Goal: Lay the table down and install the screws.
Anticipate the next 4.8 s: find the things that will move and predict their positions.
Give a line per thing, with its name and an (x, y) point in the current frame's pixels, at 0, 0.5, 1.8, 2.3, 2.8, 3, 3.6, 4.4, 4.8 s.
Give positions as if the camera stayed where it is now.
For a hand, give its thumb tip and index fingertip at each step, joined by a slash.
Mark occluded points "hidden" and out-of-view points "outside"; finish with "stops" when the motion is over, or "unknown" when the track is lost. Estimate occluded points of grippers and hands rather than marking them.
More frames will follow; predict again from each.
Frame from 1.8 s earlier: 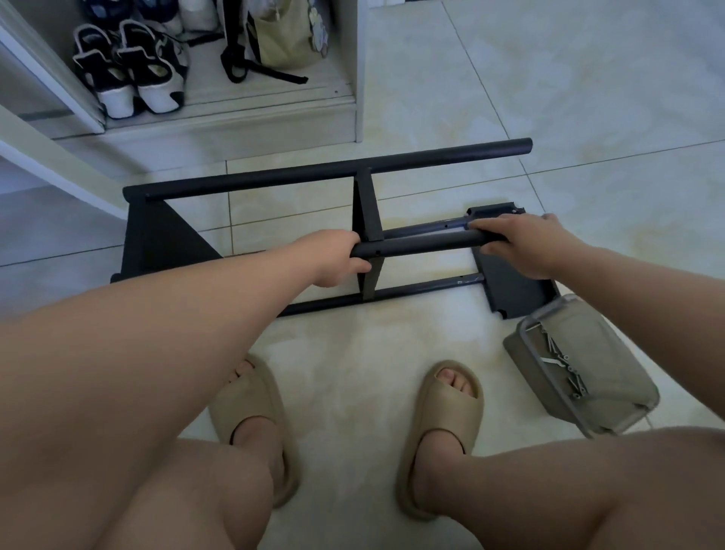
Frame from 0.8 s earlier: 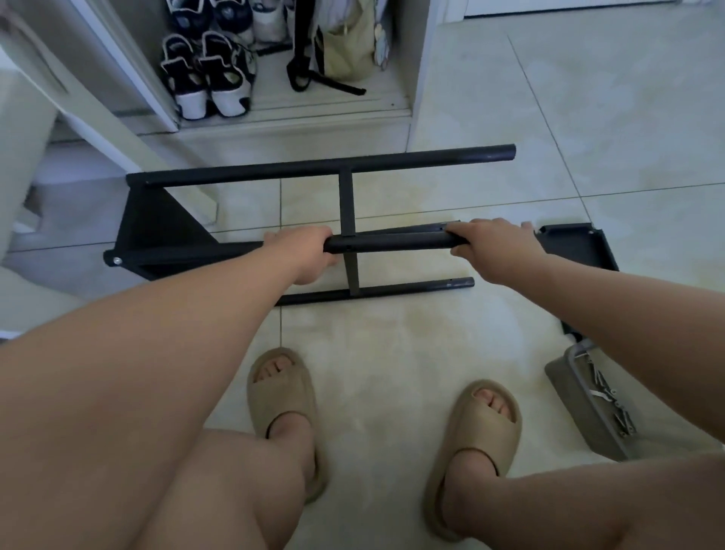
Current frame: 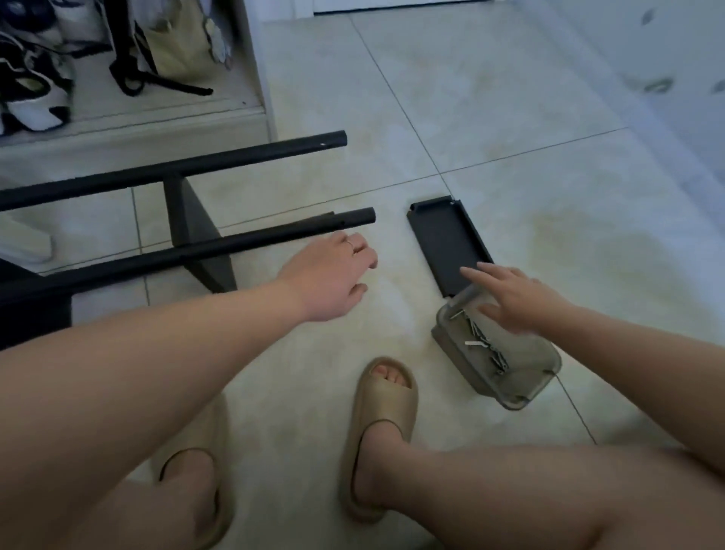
black metal table frame: (198, 232) (198, 232) (198, 232) (198, 232) (198, 232) (198, 232) (220, 237) (258, 242) (257, 244)
silver screw: hidden hidden hidden hidden (285, 243) (228, 253) (234, 260) (261, 267) (261, 267)
left hand: (368, 283)/(370, 261) (458, 308)/(450, 300) (436, 343)/(430, 342) (409, 316)/(400, 313) (160, 223)/(163, 228) (127, 220)/(127, 224) (203, 223)/(196, 253) (254, 231)/(250, 262) (253, 234)/(251, 264)
right hand: (474, 304)/(463, 265) (488, 342)/(480, 335) (447, 327)/(438, 319) (448, 300)/(440, 289) (298, 242)/(291, 244) (234, 256)/(227, 254) (238, 264)/(240, 262) (261, 278)/(267, 275) (260, 273)/(263, 275)

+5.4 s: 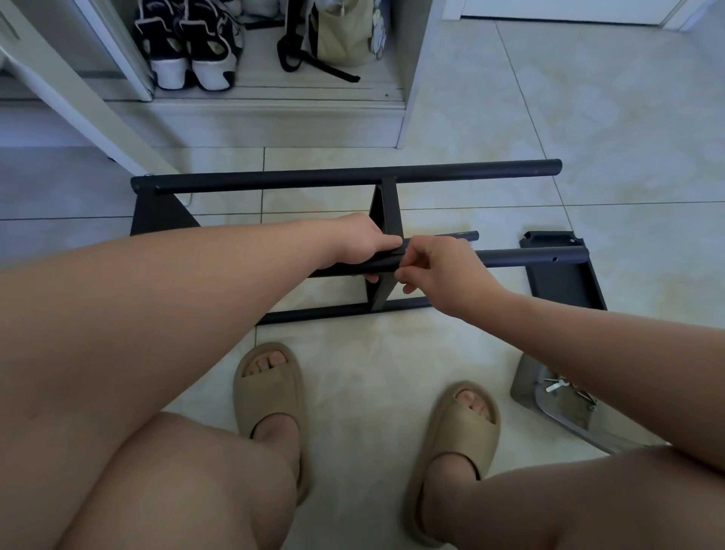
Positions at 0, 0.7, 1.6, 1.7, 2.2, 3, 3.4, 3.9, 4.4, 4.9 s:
black metal table frame: (385, 240) (386, 240) (368, 244) (368, 244) (368, 244) (368, 244) (368, 244) (368, 244) (368, 244) (372, 236)
translucent plastic hardware box: (582, 405) (582, 405) (582, 405) (582, 405) (582, 405) (598, 394) (603, 393) (611, 416) stops
silver screw: (399, 270) (400, 267) (389, 262) (388, 261) (381, 259) stops
left hand: (401, 237)/(388, 263) (396, 238)/(384, 260) (486, 223)/(480, 199) (530, 258)/(525, 237) (533, 393)/(554, 373) (520, 398)/(531, 387) (530, 392)/(544, 382) (514, 287)/(507, 314) (381, 209)/(416, 257) (320, 235)/(349, 228)
right hand: (401, 270)/(405, 277) (400, 261)/(426, 249) (516, 324)/(501, 283) (547, 347)/(534, 304) (587, 410)/(571, 384) (521, 391)/(516, 374) (537, 390)/(538, 385) (568, 328)/(569, 325) (399, 237)/(395, 246) (394, 260)/(405, 225)

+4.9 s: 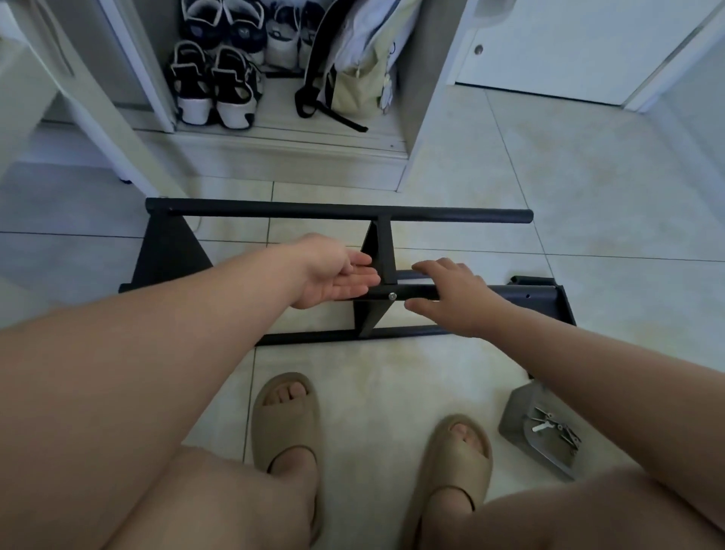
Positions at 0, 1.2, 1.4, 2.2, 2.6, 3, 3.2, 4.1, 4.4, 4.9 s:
black metal table frame: (377, 272) (401, 325) (407, 346) (413, 369) stops
right hand: (404, 298)/(413, 266) (406, 355)/(442, 366) (410, 396)/(452, 412) (420, 433)/(461, 404) (418, 440)/(450, 339) (414, 447)/(441, 330) (413, 448)/(439, 333) stops

